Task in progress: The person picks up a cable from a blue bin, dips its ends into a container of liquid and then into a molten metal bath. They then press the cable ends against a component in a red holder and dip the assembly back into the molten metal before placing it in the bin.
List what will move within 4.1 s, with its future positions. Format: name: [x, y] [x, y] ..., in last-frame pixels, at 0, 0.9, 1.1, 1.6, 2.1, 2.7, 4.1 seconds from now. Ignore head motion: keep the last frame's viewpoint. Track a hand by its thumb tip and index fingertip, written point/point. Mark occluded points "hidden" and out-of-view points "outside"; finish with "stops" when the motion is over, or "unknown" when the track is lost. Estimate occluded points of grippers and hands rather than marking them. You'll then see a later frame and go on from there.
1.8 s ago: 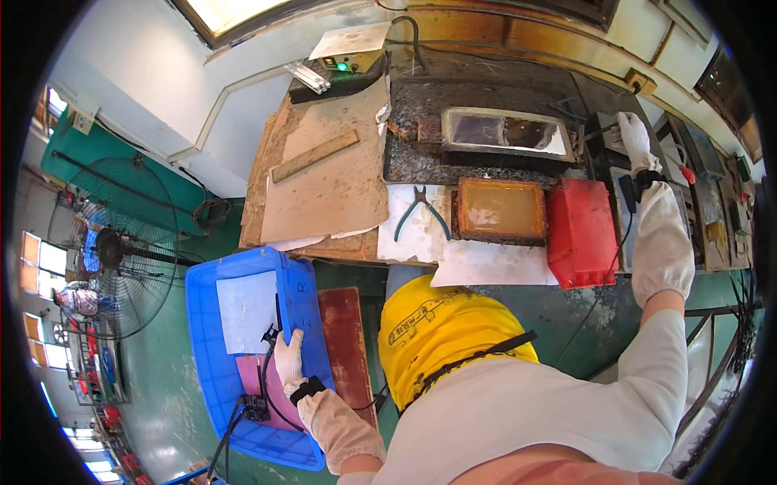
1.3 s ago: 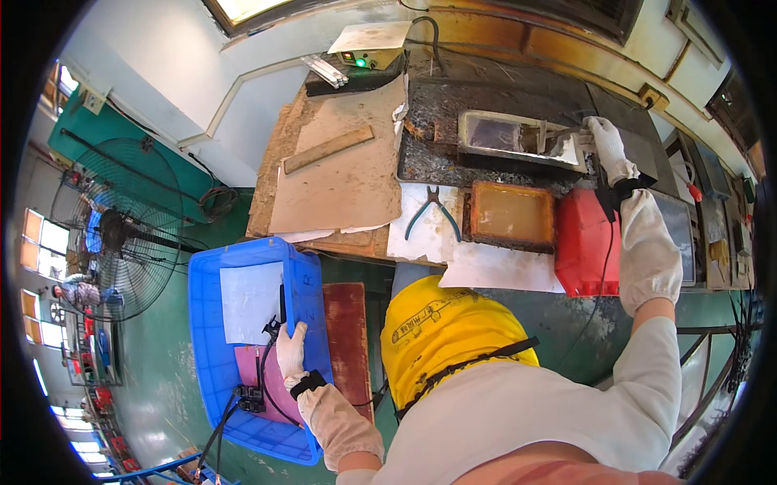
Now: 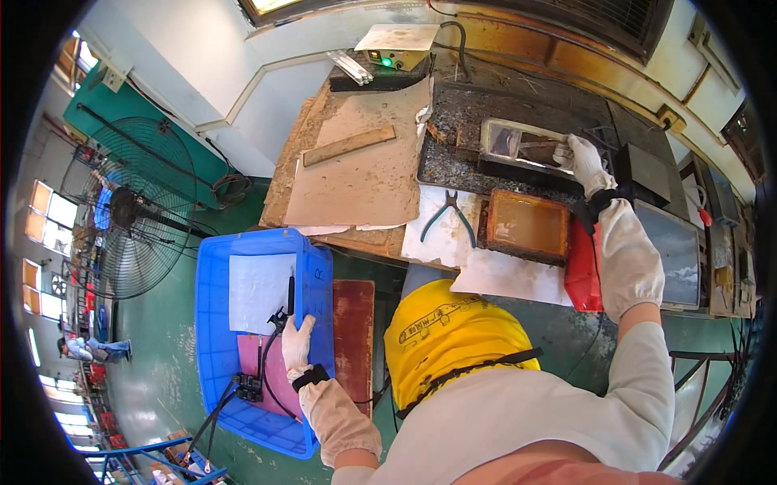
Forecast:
L-shaped metal scraper: [539, 144] [546, 138] [585, 137] [629, 170] [592, 141] [516, 126] [545, 136]
right hand: [569, 134]/[563, 138] [584, 139]/[575, 139] [620, 147]/[611, 146] [655, 165]/[649, 166] [626, 140]/[617, 138] [527, 132]/[525, 125] [567, 128]/[559, 123]

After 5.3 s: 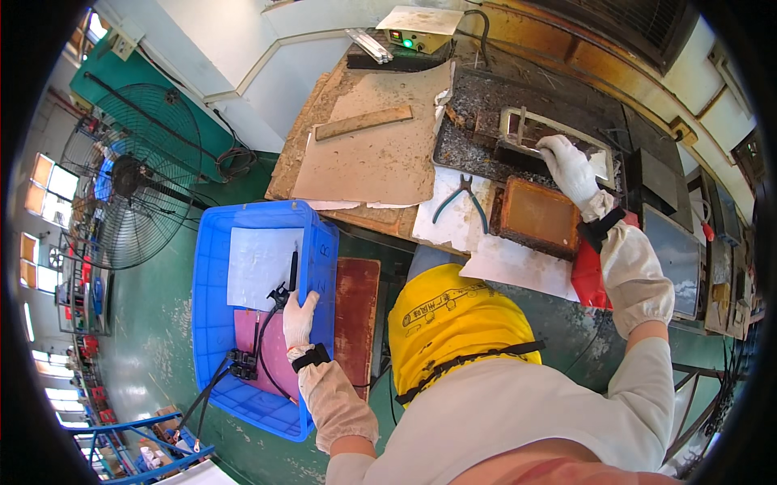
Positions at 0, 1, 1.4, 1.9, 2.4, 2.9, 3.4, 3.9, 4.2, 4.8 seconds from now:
L-shaped metal scraper: [527, 147] [529, 141] [526, 144] [530, 144] [535, 148] [633, 164] [628, 178] [556, 147] [527, 146] [530, 147]
right hand: [545, 152]/[545, 145] [554, 149]/[549, 141] [553, 145]/[547, 140] [565, 146]/[557, 141] [576, 150]/[569, 145] [654, 181]/[649, 174] [653, 183]/[650, 179] [593, 150]/[586, 145] [558, 142]/[551, 140] [559, 143]/[553, 140]

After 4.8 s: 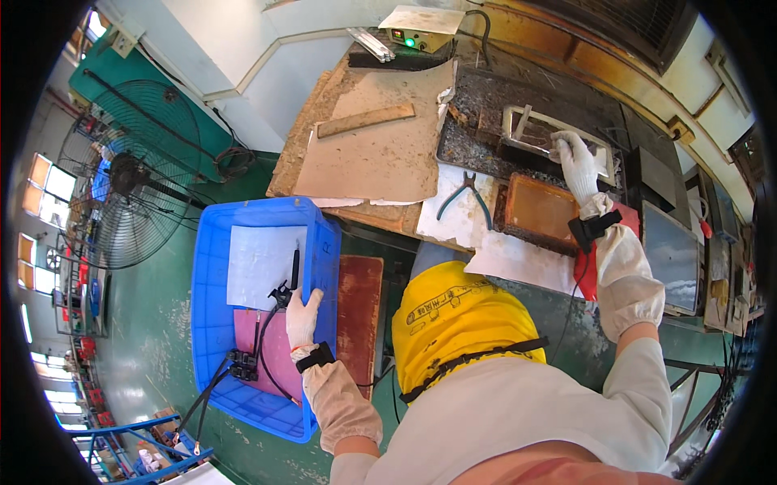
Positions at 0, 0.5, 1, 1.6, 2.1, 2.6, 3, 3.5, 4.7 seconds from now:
L-shaped metal scraper: [532, 144] [533, 145] [582, 141] [629, 175] hidden hidden hidden hidden hidden
left hand: [317, 292]/[309, 289] [317, 292]/[309, 290] [318, 291]/[310, 290] [313, 294]/[305, 292] [318, 287]/[311, 286] [322, 285]/[315, 288] [321, 290]/[313, 289] [330, 340]/[330, 331] [240, 282]/[262, 289]
right hand: [561, 141]/[554, 137] [570, 143]/[562, 138] [616, 153]/[608, 147] [654, 180]/[652, 175] [655, 196]/[651, 193] unknown

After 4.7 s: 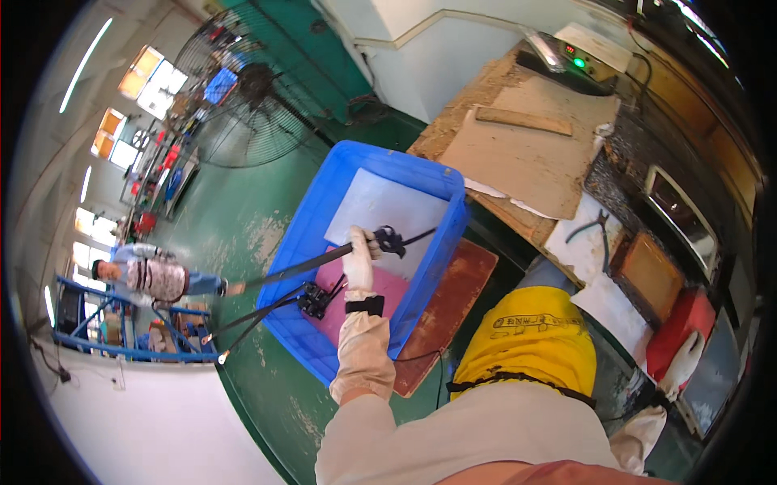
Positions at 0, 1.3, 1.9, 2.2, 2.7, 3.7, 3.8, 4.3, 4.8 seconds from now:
black cable with plastic block and metal lugs: [387, 241] [596, 333] [553, 348] [548, 349] [554, 347] [548, 344] stops
left hand: [352, 226]/[370, 241] [504, 232]/[521, 231] [478, 275]/[486, 255] [463, 278]/[454, 252] [454, 258]/[439, 229] [522, 297]/[523, 293] [523, 299]/[523, 295] [512, 308]/[512, 300] [512, 306]/[511, 297]
right hand: [694, 333]/[696, 331] [628, 350]/[614, 341] [575, 354]/[566, 354] [568, 354]/[560, 357] [569, 352]/[561, 358] [560, 347]/[549, 354] [566, 353]/[554, 360] stops

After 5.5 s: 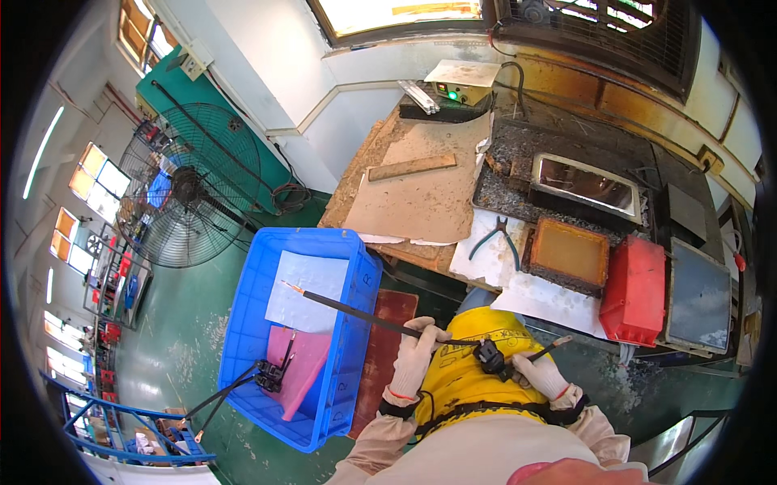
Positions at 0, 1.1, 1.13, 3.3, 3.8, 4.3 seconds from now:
black cable with plastic block and metal lugs: [490, 356] [491, 355] [490, 356] [481, 372] [486, 368] [505, 354]
left hand: [431, 329]/[431, 322] [431, 329]/[431, 322] [431, 329]/[431, 322] [321, 353]/[322, 340] [338, 348]/[344, 339] [439, 352]/[442, 346]

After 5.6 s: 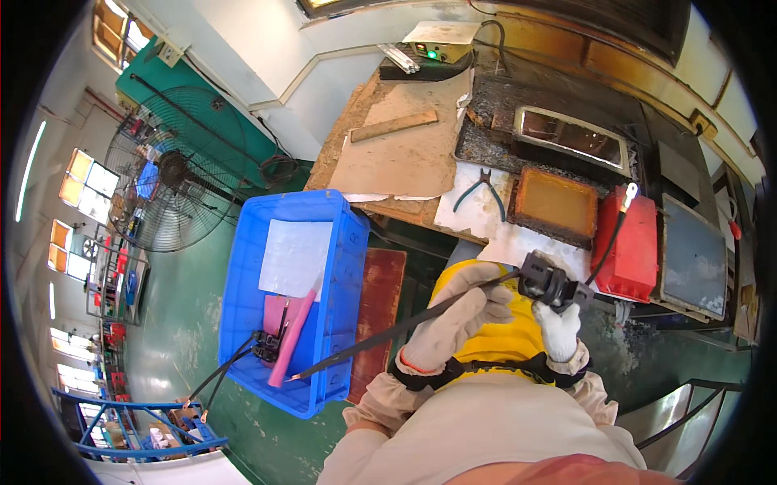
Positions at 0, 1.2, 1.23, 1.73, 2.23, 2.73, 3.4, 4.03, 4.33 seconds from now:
black cable with plastic block and metal lugs: [544, 281] [617, 253] [618, 251] [627, 237] [625, 235] [627, 233] [618, 240] stops
left hand: [476, 294]/[493, 277] [550, 246]/[551, 237] [551, 246]/[552, 238] [487, 210]/[498, 197] [501, 217]/[501, 204] [566, 278]/[538, 244] [557, 269]/[550, 247] [549, 264]/[546, 250] [549, 263]/[546, 250]
right hand: [529, 303]/[543, 269] [637, 241]/[622, 229] [636, 240]/[622, 228] [647, 232]/[629, 221] [644, 232]/[630, 221] [646, 229]/[632, 220] [634, 232]/[622, 230] [627, 228]/[617, 229] [626, 227]/[617, 229]

